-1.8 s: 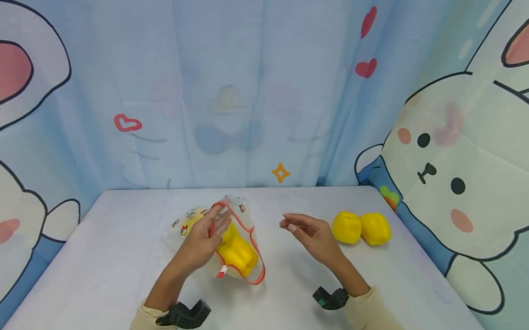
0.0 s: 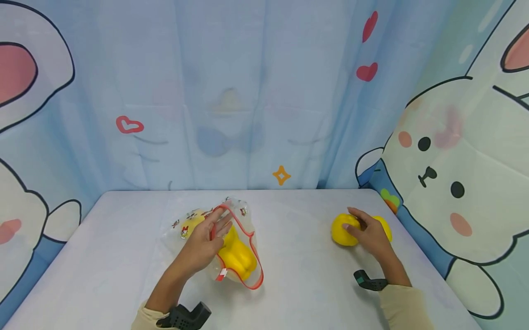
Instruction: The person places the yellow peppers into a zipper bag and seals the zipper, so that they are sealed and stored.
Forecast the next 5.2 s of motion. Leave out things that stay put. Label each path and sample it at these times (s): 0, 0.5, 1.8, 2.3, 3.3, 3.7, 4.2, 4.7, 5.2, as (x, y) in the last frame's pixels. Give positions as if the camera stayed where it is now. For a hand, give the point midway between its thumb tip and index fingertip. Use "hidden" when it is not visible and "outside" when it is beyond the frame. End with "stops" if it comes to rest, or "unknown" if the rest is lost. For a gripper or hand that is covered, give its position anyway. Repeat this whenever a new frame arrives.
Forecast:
clear zipper bag with red seal: (218, 242) (218, 242) (222, 238) (230, 233) (214, 224) (219, 225) (216, 222) (215, 221) (225, 219)
yellow bell pepper: (345, 230) (342, 230) (306, 224) (291, 220) (250, 243) (251, 233) (245, 231) (241, 229) (245, 223)
left hand: (242, 219) (243, 219) (247, 213) stops
right hand: (358, 214) (353, 215) (321, 214) (309, 213) (270, 234) (271, 227) (263, 224) (264, 220) (266, 217)

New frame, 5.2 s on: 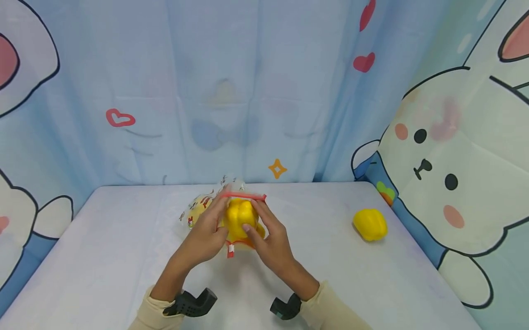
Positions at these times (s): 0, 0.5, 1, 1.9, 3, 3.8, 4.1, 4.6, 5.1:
clear zipper bag with red seal: (220, 214) (217, 213) (226, 213) (234, 216) (234, 220) (232, 227) stops
yellow bell pepper: (241, 218) (235, 216) (235, 212) (231, 211) (242, 228) (240, 240) stops
left hand: (246, 207) (242, 205) (242, 203) (235, 201) stops
right hand: (262, 212) (259, 213) (258, 208) (253, 208) (268, 214) (336, 202) (359, 198) (386, 202) (391, 212)

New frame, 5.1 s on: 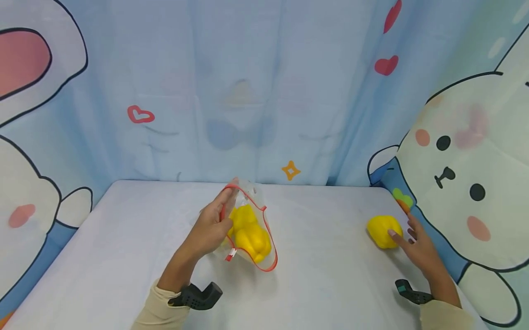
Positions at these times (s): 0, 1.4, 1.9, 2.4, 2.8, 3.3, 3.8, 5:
yellow bell pepper: (384, 232) (336, 223) (315, 222) (297, 229) (280, 237) (256, 232) (251, 231) (238, 234)
right hand: (409, 220) (354, 213) (334, 214) (319, 221) (302, 228) (280, 228) (270, 226) (290, 218)

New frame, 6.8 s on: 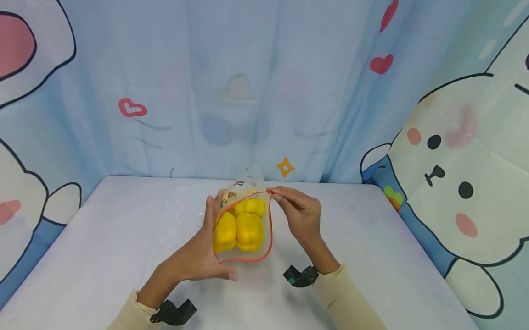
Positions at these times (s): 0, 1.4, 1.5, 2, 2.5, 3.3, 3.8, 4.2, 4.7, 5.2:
clear zipper bag with red seal: (242, 222) (243, 212) (244, 212) (244, 211) (244, 218) (240, 217) (245, 213) (250, 218) (249, 220) (248, 223)
yellow bell pepper: (225, 231) (221, 201) (222, 200) (224, 200) (239, 208) (233, 210) (233, 210) (235, 215) (239, 223) (238, 224)
left hand: (239, 231) (220, 196) (220, 194) (222, 180) (217, 186) (217, 186) (223, 196) stops
right hand: (288, 194) (312, 187) (314, 187) (325, 179) (326, 180) (332, 163) (211, 210) (217, 183) (221, 190) (223, 190)

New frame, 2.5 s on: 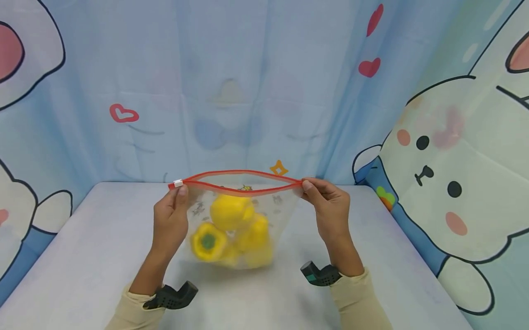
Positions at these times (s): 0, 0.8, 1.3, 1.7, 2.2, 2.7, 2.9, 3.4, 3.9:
yellow bell pepper: (231, 212) (225, 214) (225, 214) (228, 219) (231, 227) (230, 228) (230, 228) (230, 224) (231, 221)
left hand: (209, 190) (209, 190) (215, 200) (220, 197) (221, 200) (218, 199) (215, 198) (214, 198) (204, 194)
right hand: (317, 182) (322, 166) (201, 215) (209, 187) (213, 195) (215, 194) (217, 193) (230, 195) (242, 194)

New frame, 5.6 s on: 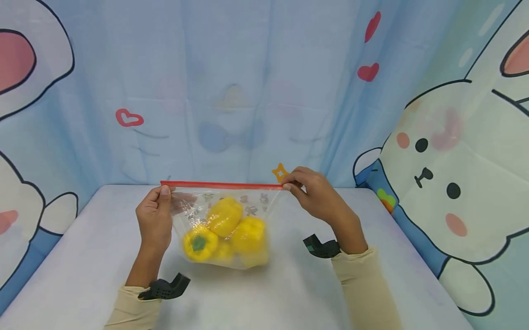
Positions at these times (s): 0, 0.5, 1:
clear zipper bag with red seal: (225, 225) (234, 223) (236, 222)
left hand: (192, 188) (208, 198) (229, 218)

